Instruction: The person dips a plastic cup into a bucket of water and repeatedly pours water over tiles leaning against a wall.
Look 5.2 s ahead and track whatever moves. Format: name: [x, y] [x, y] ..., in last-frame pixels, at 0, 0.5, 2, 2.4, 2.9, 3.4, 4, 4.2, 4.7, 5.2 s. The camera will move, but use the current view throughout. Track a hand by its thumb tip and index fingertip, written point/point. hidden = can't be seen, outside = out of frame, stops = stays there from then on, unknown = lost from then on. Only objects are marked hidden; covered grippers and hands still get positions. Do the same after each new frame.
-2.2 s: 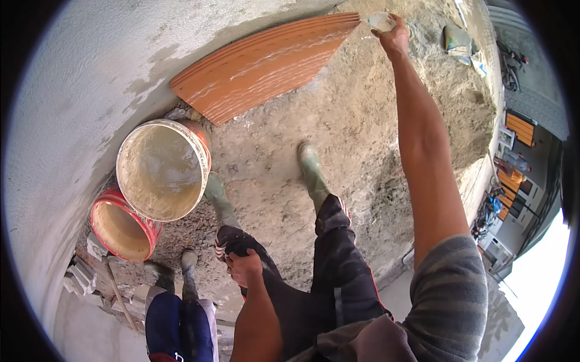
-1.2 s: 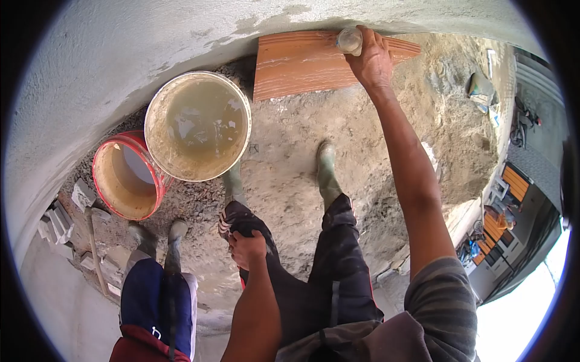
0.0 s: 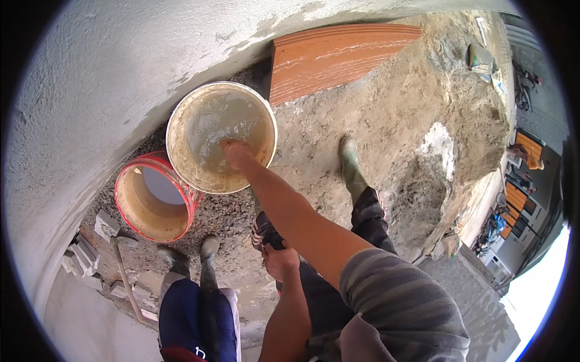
clear plastic cup: [305, 69] [319, 77] [413, 30] [385, 24] [352, 27] [292, 71] [225, 135] [326, 72] [390, 29] [353, 32]
left hand: [284, 243]/[268, 245] [292, 237]/[274, 240] [300, 228]/[280, 233] [295, 231]/[275, 235] [289, 233]/[271, 238] stops
right hand: [227, 158]/[223, 146] [312, 95]/[325, 63] [416, 36]/[417, 20] [391, 36]/[389, 12] [359, 36]/[357, 16] [232, 151]/[224, 140] [231, 150]/[225, 120] [322, 92]/[327, 56] [392, 38]/[393, 15] [352, 44]/[360, 18]

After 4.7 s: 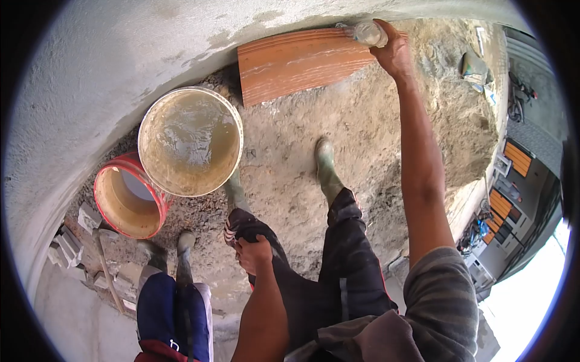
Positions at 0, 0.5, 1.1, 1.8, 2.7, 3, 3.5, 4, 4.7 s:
clear plastic cup: [370, 34] [325, 38] [299, 44] hidden [269, 65] [261, 63] [299, 55] [358, 47] [413, 44]
left hand: [258, 237]/[240, 239] [255, 239]/[238, 241] [252, 240]/[235, 242] [246, 242]/[231, 244] [249, 239]/[233, 241] [249, 240]/[233, 241] [252, 238]/[236, 241] [259, 236]/[241, 238] [263, 234]/[244, 238]
right hand: [371, 45]/[375, 19] [321, 51]/[333, 23] [312, 53]/[306, 27] [208, 141]/[211, 135] [266, 77]/[278, 56] [252, 74]/[272, 54] [287, 61]/[312, 45] [347, 50]/[371, 42] [403, 45]/[423, 46]

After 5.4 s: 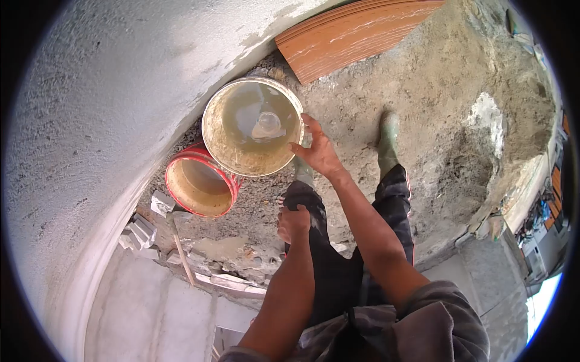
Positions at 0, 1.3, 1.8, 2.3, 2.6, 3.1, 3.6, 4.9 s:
clear plastic cup: [267, 126] [269, 102] [258, 109] [290, 60] [295, 51] [324, 40] [354, 23] outside
left hand: [299, 207]/[286, 210] [272, 114]/[253, 101] [270, 104]/[239, 104] [297, 61]/[254, 57] [297, 55]/[256, 49] [319, 47]/[279, 34] [344, 31]/[308, 15] [426, 6]/outside
right hand: [294, 147]/[304, 119] [396, 210]/[415, 196] [397, 210]/[415, 196] [401, 209]/[418, 195] [402, 208]/[418, 197] [403, 208]/[418, 196] [405, 206]/[419, 196] [410, 203]/[424, 191]

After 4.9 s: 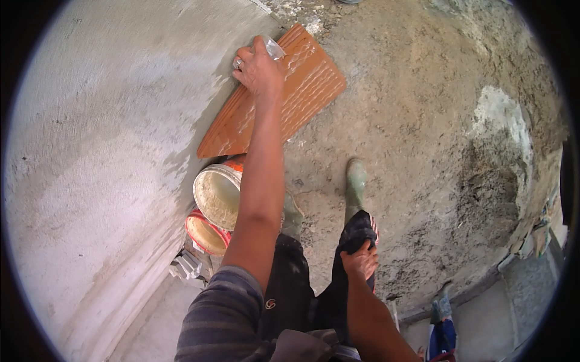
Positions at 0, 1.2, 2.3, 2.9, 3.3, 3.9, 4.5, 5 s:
clear plastic cup: [272, 50] [240, 188] [196, 168] [197, 164] [200, 157] [210, 139] [225, 114] [246, 83]
left hand: [279, 61]/[259, 40] [248, 195]/[234, 192] [206, 165]/[185, 166] [207, 161]/[187, 162] [212, 154]/[188, 156] [222, 139]/[196, 140] [239, 115]/[210, 113] [259, 88]/[228, 80]
right hand: [345, 255]/[370, 241] [334, 259]/[354, 246] [337, 259]/[359, 247] [338, 257]/[361, 245] [339, 258]/[362, 245] [340, 257]/[364, 245] [343, 256]/[367, 244] [345, 255]/[370, 243]

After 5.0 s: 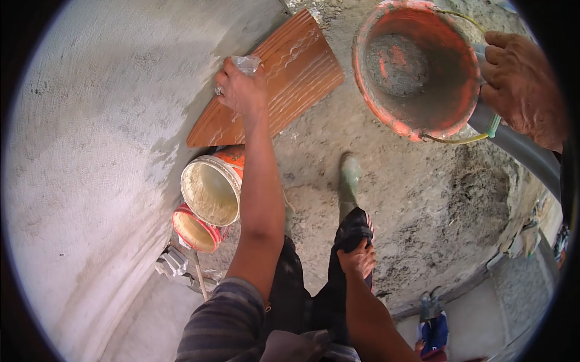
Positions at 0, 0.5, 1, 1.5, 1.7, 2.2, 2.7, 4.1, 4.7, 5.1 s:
clear plastic cup: [246, 65] [279, 29] [204, 170] [233, 184] [224, 183] [196, 182] [184, 158] [231, 83] [273, 40] [292, 16]
left hand: [258, 71]/[227, 61] [290, 43]/[263, 22] [217, 168]/[194, 175] [244, 184]/[228, 181] [247, 178]/[232, 175] [208, 175]/[186, 180] [197, 152]/[171, 158] [247, 86]/[213, 79] [285, 48]/[256, 29] [296, 29]/[277, 5]
right hand: [342, 252]/[367, 239] [341, 251]/[367, 239] [337, 254]/[363, 241] [332, 255]/[357, 241] [333, 254]/[356, 239] [332, 253]/[355, 239] [334, 254]/[358, 241] [342, 253]/[367, 241] stops

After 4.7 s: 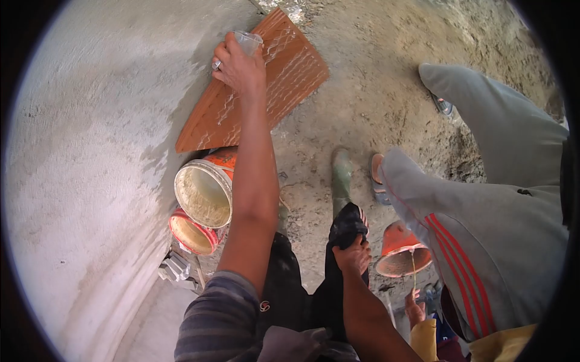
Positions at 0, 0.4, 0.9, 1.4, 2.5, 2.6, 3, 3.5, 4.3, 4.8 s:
clear plastic cup: [247, 43] [264, 16] [221, 93] [215, 194] [178, 178] [175, 171] [173, 165] [175, 159] [190, 127] [200, 107]
left hand: [260, 49]/[230, 34] [271, 28]/[250, 7] [236, 99]/[201, 90] [222, 193]/[207, 193] [188, 173]/[169, 178] [186, 166]/[165, 171] [186, 159]/[161, 166] [185, 153]/[163, 162] [204, 128]/[175, 130] [214, 111]/[183, 106]
right hand: [337, 249]/[362, 236] [335, 250]/[360, 235] [331, 252]/[356, 238] [325, 253]/[347, 239] [321, 254]/[344, 240] [322, 253]/[344, 240] [326, 253]/[348, 240] [328, 250]/[352, 236] [334, 248]/[358, 234] [335, 247]/[359, 233]

